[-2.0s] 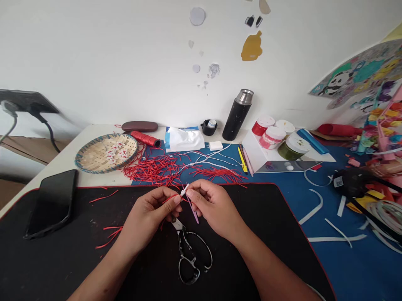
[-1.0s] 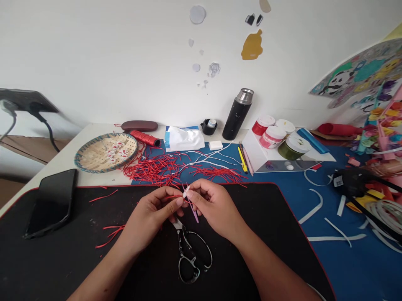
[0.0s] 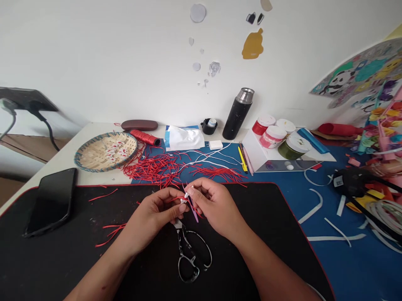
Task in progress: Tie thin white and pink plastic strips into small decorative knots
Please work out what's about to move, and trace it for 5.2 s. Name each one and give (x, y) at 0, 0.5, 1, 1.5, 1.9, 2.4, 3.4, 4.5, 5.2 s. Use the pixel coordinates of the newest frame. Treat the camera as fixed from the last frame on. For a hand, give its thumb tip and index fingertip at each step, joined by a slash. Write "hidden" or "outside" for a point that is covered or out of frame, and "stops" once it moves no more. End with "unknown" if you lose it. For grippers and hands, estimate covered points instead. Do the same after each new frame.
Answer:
pink curved tweezers: (191, 204) (191, 205) (191, 203) (186, 200) (191, 197) (197, 185) (188, 189) (188, 191) (183, 195)
white and red cord knot: (186, 196) (184, 195) (163, 182) (163, 183) (161, 180) (154, 179) (170, 186) stops
left hand: (191, 207)/(187, 201) (192, 206)/(189, 204) (171, 185)/(166, 184) (172, 185)/(167, 186) (169, 183)/(166, 184) (161, 179)/(159, 181) (177, 190)/(175, 188) (175, 189)/(174, 182) (176, 187)/(173, 181)
right hand: (188, 187)/(185, 193) (184, 192)/(183, 197) (184, 200)/(189, 197) (189, 203)/(189, 204) (191, 196)/(191, 200) (194, 180)/(190, 184) (190, 191)/(179, 188) (190, 192)/(181, 188) (183, 195)/(177, 205)

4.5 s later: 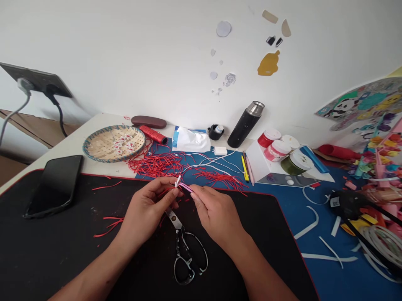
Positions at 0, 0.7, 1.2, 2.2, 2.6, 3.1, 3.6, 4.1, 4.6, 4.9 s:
pink curved tweezers: (192, 192) (187, 196) (184, 198) (192, 197) (190, 198) (187, 201) (192, 195) (203, 189) (202, 191) (199, 191)
white and red cord knot: (177, 185) (175, 183) (174, 184) (179, 194) (178, 188) (177, 187) (174, 184) (187, 194) (187, 205) (188, 205)
left hand: (181, 189)/(179, 182) (182, 187)/(179, 181) (181, 186)/(177, 181) (186, 198)/(184, 198) (184, 191)/(183, 190) (183, 190)/(182, 188) (182, 187)/(180, 184) (189, 201)/(184, 191) (180, 184)/(190, 194) (192, 203)/(188, 215)
right hand: (194, 194)/(184, 189) (188, 196)/(180, 205) (183, 199)/(175, 211) (196, 199)/(189, 200) (191, 200)/(186, 203) (187, 203)/(183, 207) (192, 196)/(185, 199) (193, 190)/(191, 186) (192, 191)/(190, 195) (190, 195)/(189, 199)

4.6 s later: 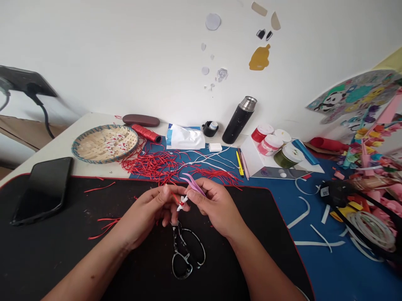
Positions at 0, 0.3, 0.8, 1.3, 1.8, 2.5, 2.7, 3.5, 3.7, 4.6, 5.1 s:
pink curved tweezers: (196, 187) (194, 188) (199, 183) (188, 187) (187, 189) (187, 190) (187, 190) (187, 191) (188, 191) (183, 196) (183, 210)
white and red cord knot: (182, 202) (183, 201) (177, 189) (170, 184) stops
left hand: (174, 182)/(185, 191) (186, 200)/(184, 212) (183, 193)/(180, 193) (178, 186)/(174, 186) (179, 188)/(176, 188) (180, 189)/(177, 189) (179, 189)/(176, 188) (180, 190)/(180, 186) (179, 190)/(180, 184) (178, 188)/(179, 185) (178, 187)/(177, 185)
right hand: (186, 188)/(185, 192) (185, 192)/(184, 196) (190, 185)/(187, 181) (189, 188)/(179, 188) (189, 190)/(178, 187) (189, 191)/(181, 190) (190, 191)/(181, 190) (189, 193)/(181, 191) (189, 193)/(180, 192) (183, 195)/(179, 213) (176, 194)/(169, 206)

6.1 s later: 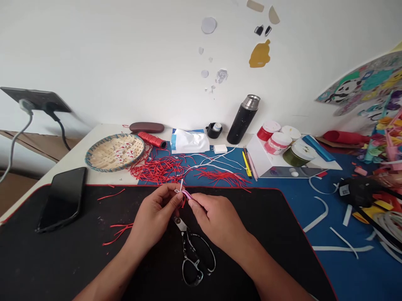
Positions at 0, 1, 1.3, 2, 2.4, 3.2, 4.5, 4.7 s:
pink curved tweezers: (190, 198) (191, 200) (190, 202) (202, 191) stops
white and red cord knot: (180, 191) (181, 192) (182, 191) (186, 194) stops
right hand: (191, 201)/(189, 211) (191, 205)/(190, 213) (190, 205)/(186, 212) (190, 191)/(191, 195) (189, 191)/(192, 198) (190, 193)/(192, 199) (197, 192)/(186, 185) (197, 192)/(187, 185)

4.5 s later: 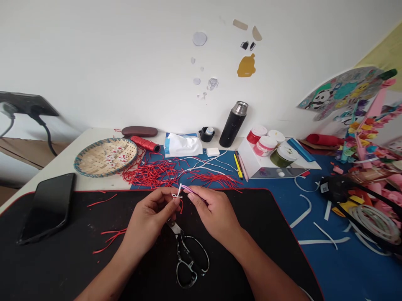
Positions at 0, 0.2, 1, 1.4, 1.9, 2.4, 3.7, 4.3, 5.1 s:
pink curved tweezers: (193, 193) (193, 193) (190, 199) (190, 199) (190, 199) (191, 200) (201, 192) (199, 193) (198, 195)
left hand: (182, 198)/(181, 194) (182, 198)/(181, 194) (183, 199)/(183, 183) (182, 199)/(183, 185) (181, 199)/(181, 188) (182, 199)/(180, 191) (186, 202)/(183, 195) (188, 202)/(183, 206) (187, 202)/(181, 206)
right hand: (190, 194)/(180, 187) (190, 194)/(180, 188) (187, 200)/(178, 203) (186, 200)/(177, 199) (186, 200)/(177, 199) (185, 201)/(177, 202) (191, 192)/(185, 192) (188, 197)/(188, 201) (186, 197)/(188, 202)

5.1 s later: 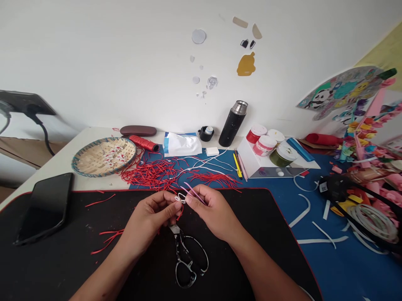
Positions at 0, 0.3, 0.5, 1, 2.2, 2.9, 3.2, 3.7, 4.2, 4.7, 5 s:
pink curved tweezers: (197, 195) (197, 192) (195, 194) (195, 191) (193, 192) (192, 194) (192, 195) (190, 197) (189, 199) stops
white and red cord knot: (180, 199) (183, 203) (183, 204) (182, 200) (172, 193) (173, 194) stops
left hand: (186, 202)/(179, 206) (189, 206)/(182, 211) (189, 207)/(183, 211) (185, 203)/(180, 207) (176, 194)/(172, 200) (177, 195)/(174, 200) stops
right hand: (185, 197)/(187, 202) (185, 192)/(188, 201) (183, 196)/(187, 202) (185, 193)/(183, 198) (188, 192)/(182, 192) (190, 190)/(182, 196) (189, 191)/(181, 197) (187, 193)/(179, 198) (186, 194)/(178, 199) (185, 196)/(178, 202) (184, 196)/(176, 203)

